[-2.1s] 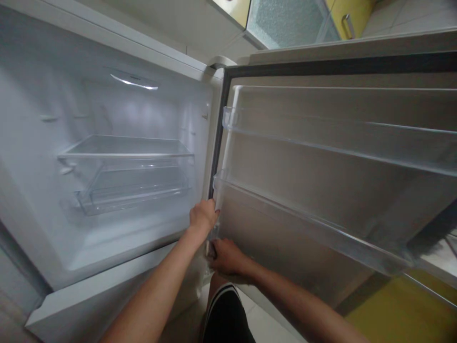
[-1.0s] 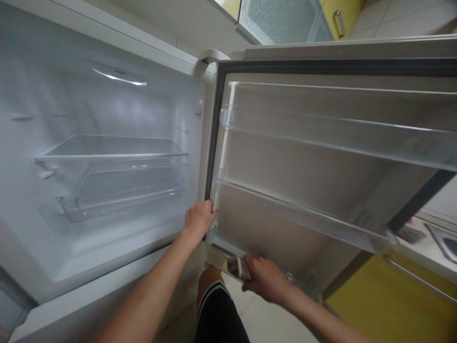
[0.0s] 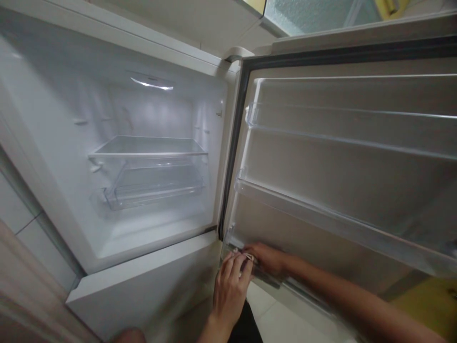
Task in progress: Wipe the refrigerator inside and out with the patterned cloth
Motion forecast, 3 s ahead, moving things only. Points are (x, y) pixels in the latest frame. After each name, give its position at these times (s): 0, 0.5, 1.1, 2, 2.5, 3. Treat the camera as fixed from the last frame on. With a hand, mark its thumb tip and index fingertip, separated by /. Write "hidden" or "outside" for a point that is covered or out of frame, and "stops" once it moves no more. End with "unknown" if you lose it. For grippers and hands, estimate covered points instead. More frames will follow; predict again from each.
brown patterned cloth: (267, 264) (255, 268) (273, 279) (248, 249) (206, 259) (241, 258)
left hand: (249, 274)/(252, 259) (249, 274)/(252, 260) (245, 273)/(248, 258) (239, 242)/(232, 230) (208, 262)/(204, 252) (202, 245)/(199, 238)

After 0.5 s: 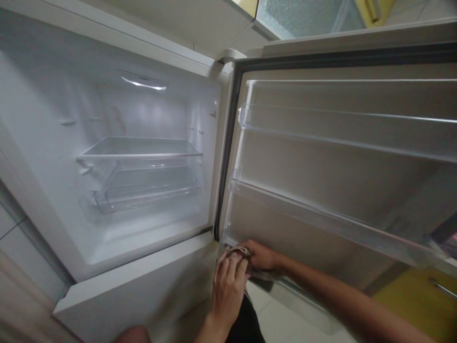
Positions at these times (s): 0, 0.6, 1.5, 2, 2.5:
brown patterned cloth: (251, 266) (269, 276) (244, 247) (203, 259) (237, 257)
left hand: (246, 273)/(248, 258) (241, 272)/(244, 256) (235, 241)/(228, 229) (205, 262)/(200, 252) (198, 245)/(196, 239)
right hand: (241, 265)/(238, 264) (268, 276)/(259, 276) (243, 236)/(235, 223) (201, 241)/(199, 228) (287, 232)/(281, 221)

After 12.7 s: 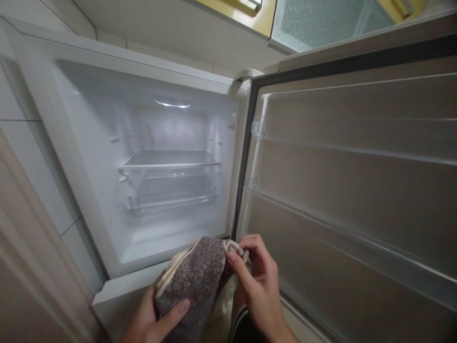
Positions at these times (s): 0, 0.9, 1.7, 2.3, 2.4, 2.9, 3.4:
brown patterned cloth: (194, 284) (202, 286) (154, 294) (184, 282) (188, 281) (193, 284) (176, 287)
left hand: (180, 291)/(172, 269) (195, 247)/(198, 249) (116, 233)/(118, 236) (180, 262)/(184, 251) (184, 262)/(186, 249) (166, 268)/(170, 254) (154, 268)/(159, 277)
right hand: (231, 253)/(234, 258) (211, 253)/(222, 253) (218, 282)/(232, 283) (182, 264)/(190, 269) (184, 269)/(187, 269) (204, 269)/(194, 269) (189, 259)/(197, 234)

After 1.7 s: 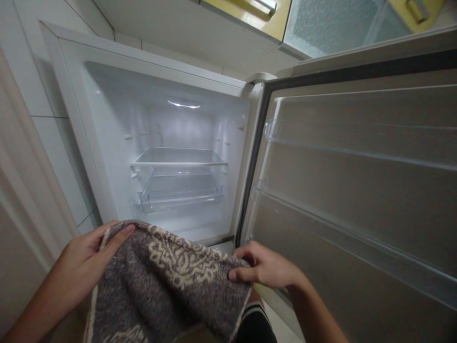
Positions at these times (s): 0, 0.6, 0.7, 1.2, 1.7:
brown patterned cloth: (168, 284) (196, 275) (199, 274) (203, 277) (185, 280)
left hand: (133, 225)/(133, 228) (193, 256)/(195, 246) (195, 256)/(196, 244) (178, 260)/(180, 248) (164, 261)/(167, 270)
right hand: (229, 277)/(240, 278) (193, 258)/(200, 263) (195, 262)/(197, 263) (213, 264)/(204, 264) (200, 254)/(205, 231)

